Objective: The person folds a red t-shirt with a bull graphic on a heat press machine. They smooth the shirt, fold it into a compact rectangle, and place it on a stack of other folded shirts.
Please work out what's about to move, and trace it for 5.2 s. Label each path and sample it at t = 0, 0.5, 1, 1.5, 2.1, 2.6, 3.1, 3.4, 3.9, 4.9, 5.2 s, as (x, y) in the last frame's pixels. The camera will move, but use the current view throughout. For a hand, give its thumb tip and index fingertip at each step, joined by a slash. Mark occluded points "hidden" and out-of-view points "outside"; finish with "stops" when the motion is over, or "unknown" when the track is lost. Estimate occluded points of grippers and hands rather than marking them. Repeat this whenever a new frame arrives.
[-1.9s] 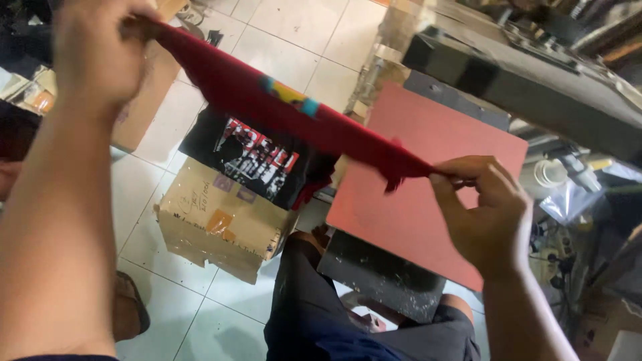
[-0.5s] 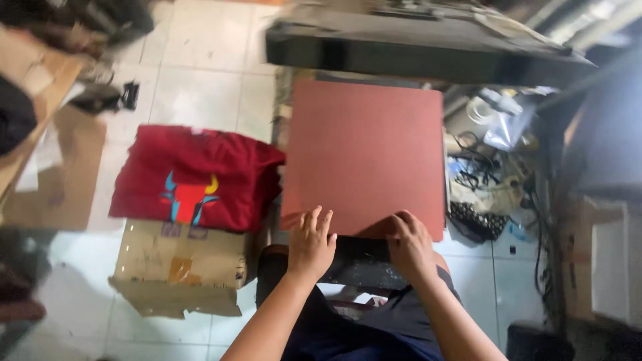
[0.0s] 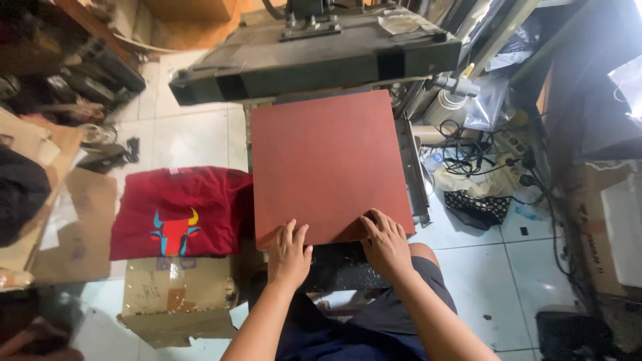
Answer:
red t-shirt with bull graphic: (183, 214) (183, 214) (183, 214) (183, 214) (183, 214) (181, 213) (163, 217) (170, 221) (152, 254) (274, 292) (315, 255)
left hand: (309, 247)/(305, 228) (295, 249)/(291, 230) (319, 261)/(318, 239) (276, 243)/(275, 240) (200, 238)/(198, 256) (196, 231)/(203, 249) (174, 221)/(188, 236) (156, 242)/(170, 241) (76, 251)/(88, 252) (251, 285)/(284, 237) (294, 286)/(305, 234)
right hand: (364, 244)/(362, 218) (382, 241)/(378, 223) (362, 253)/(355, 233) (360, 254)/(360, 236) (353, 249)/(348, 246) (292, 249)/(289, 245) (180, 200)/(210, 229) (161, 238)/(186, 226) (158, 260)/(183, 242) (265, 272)/(279, 250) (323, 259)/(324, 244)

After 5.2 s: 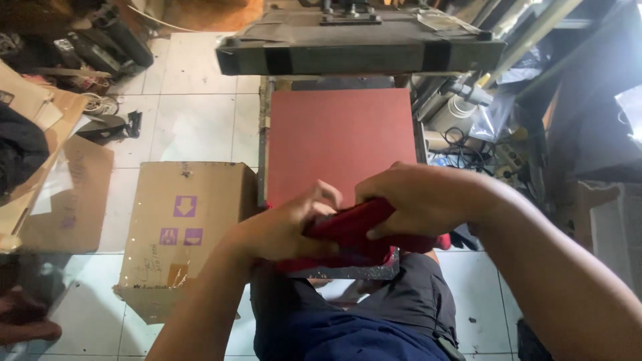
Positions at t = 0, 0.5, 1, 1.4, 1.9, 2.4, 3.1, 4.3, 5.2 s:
red t-shirt with bull graphic: (351, 236) (384, 195) hidden hidden hidden hidden hidden hidden hidden
stack of folded black and red t-shirts: hidden hidden (350, 198) (349, 203) (348, 203) (348, 220) stops
left hand: (336, 260)/(347, 213) (291, 173)/(298, 168) (295, 224)/(301, 220) (293, 237)/(298, 231) (310, 233)/(308, 210) (316, 209)/(310, 205) (311, 211)/(307, 208) (315, 215)/(312, 213) (296, 222)/(302, 217)
right hand: (372, 235)/(369, 223) (458, 167)/(464, 160) (417, 233)/(407, 221) (414, 242)/(409, 227) (369, 242)/(373, 213) (390, 216)/(392, 213) (385, 219)/(388, 211) (379, 224)/(383, 221) (397, 230)/(391, 219)

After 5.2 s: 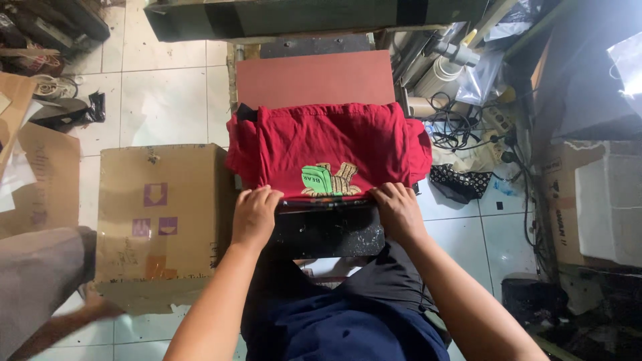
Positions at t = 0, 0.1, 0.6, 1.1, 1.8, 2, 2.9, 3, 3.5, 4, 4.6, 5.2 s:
stack of folded black and red t-shirts: (327, 201) (326, 200) (329, 175) (329, 175) (330, 178) (329, 179) (326, 181) (326, 177) (328, 183) (305, 176) (79, 218) (166, 217)
red t-shirt with bear graphic: (329, 151) (329, 150) (330, 159) (330, 159) (332, 162) (331, 162) (328, 157) (327, 158) (327, 163) (301, 158) (60, 201) (156, 213)
left hand: (274, 202)/(280, 196) (268, 198)/(278, 192) (314, 214)/(321, 186) (283, 211)/(265, 208) (284, 184)/(282, 205) (264, 164)/(250, 185) (257, 173)/(214, 169) (264, 189)/(245, 171) (298, 198)/(304, 189) (210, 179)/(224, 166) (18, 286)/outside (218, 268)/(205, 256)
right hand: (380, 204)/(373, 193) (382, 205)/(374, 193) (326, 218)/(325, 190) (363, 230)/(355, 194) (365, 213)/(355, 198) (365, 222)/(354, 209) (379, 202)/(369, 188) (380, 209)/(372, 190) (385, 212)/(377, 188) (381, 172)/(378, 155) (119, 125)/(109, 124) (198, 158)/(193, 162)

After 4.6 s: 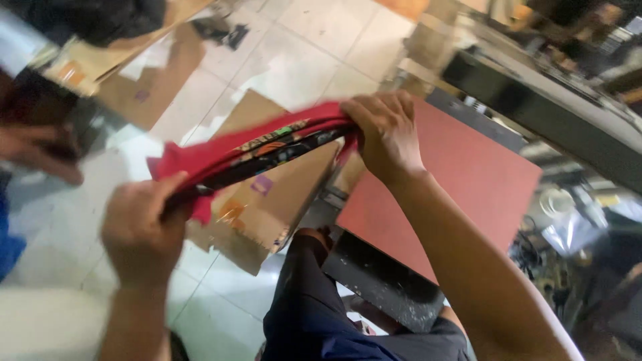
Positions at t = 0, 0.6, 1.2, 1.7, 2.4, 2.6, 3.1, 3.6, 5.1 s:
stack of folded black and red t-shirts: (263, 162) (268, 179) (210, 125) (263, 174) (267, 174) stops
red t-shirt with bear graphic: (256, 137) (261, 170) (198, 113) (256, 163) (263, 165) (264, 170) (267, 173) stops
left hand: (199, 192)/(182, 174) (279, 248)/(277, 232) (158, 175)/(143, 169) (272, 242)/(272, 226) (276, 246)/(275, 234) (277, 249)/(276, 240) (286, 247)/(281, 240) (251, 230)/(233, 245) (236, 200)/(217, 193)
right hand: (349, 113)/(343, 108) (328, 150)/(323, 151) (260, 48)/(250, 39) (325, 157)/(314, 140) (333, 160)/(329, 154) (337, 165)/(333, 160) (333, 179)/(322, 163) (287, 244)/(274, 226) (300, 193)/(314, 195)

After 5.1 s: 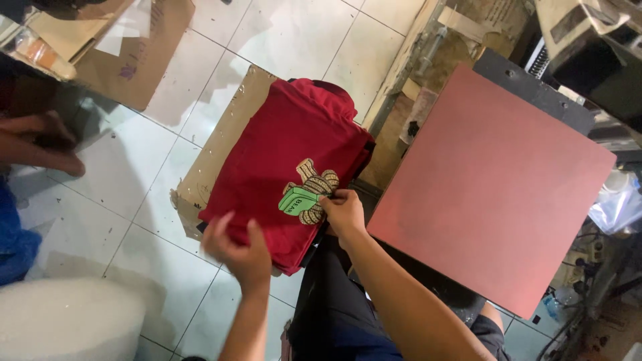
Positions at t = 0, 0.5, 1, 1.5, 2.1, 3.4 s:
red t-shirt with bear graphic: (287, 172) (289, 172) (302, 190) (455, 304) outside outside
left hand: (250, 220)/(227, 214) (259, 162)/(232, 149) (263, 170)/(288, 187) (434, 286)/(433, 253) (534, 348)/(514, 319) (584, 345)/(541, 278)
right hand: (321, 197)/(337, 194) (298, 196)/(306, 180) (338, 233)/(320, 207) outside/(501, 324) outside outside

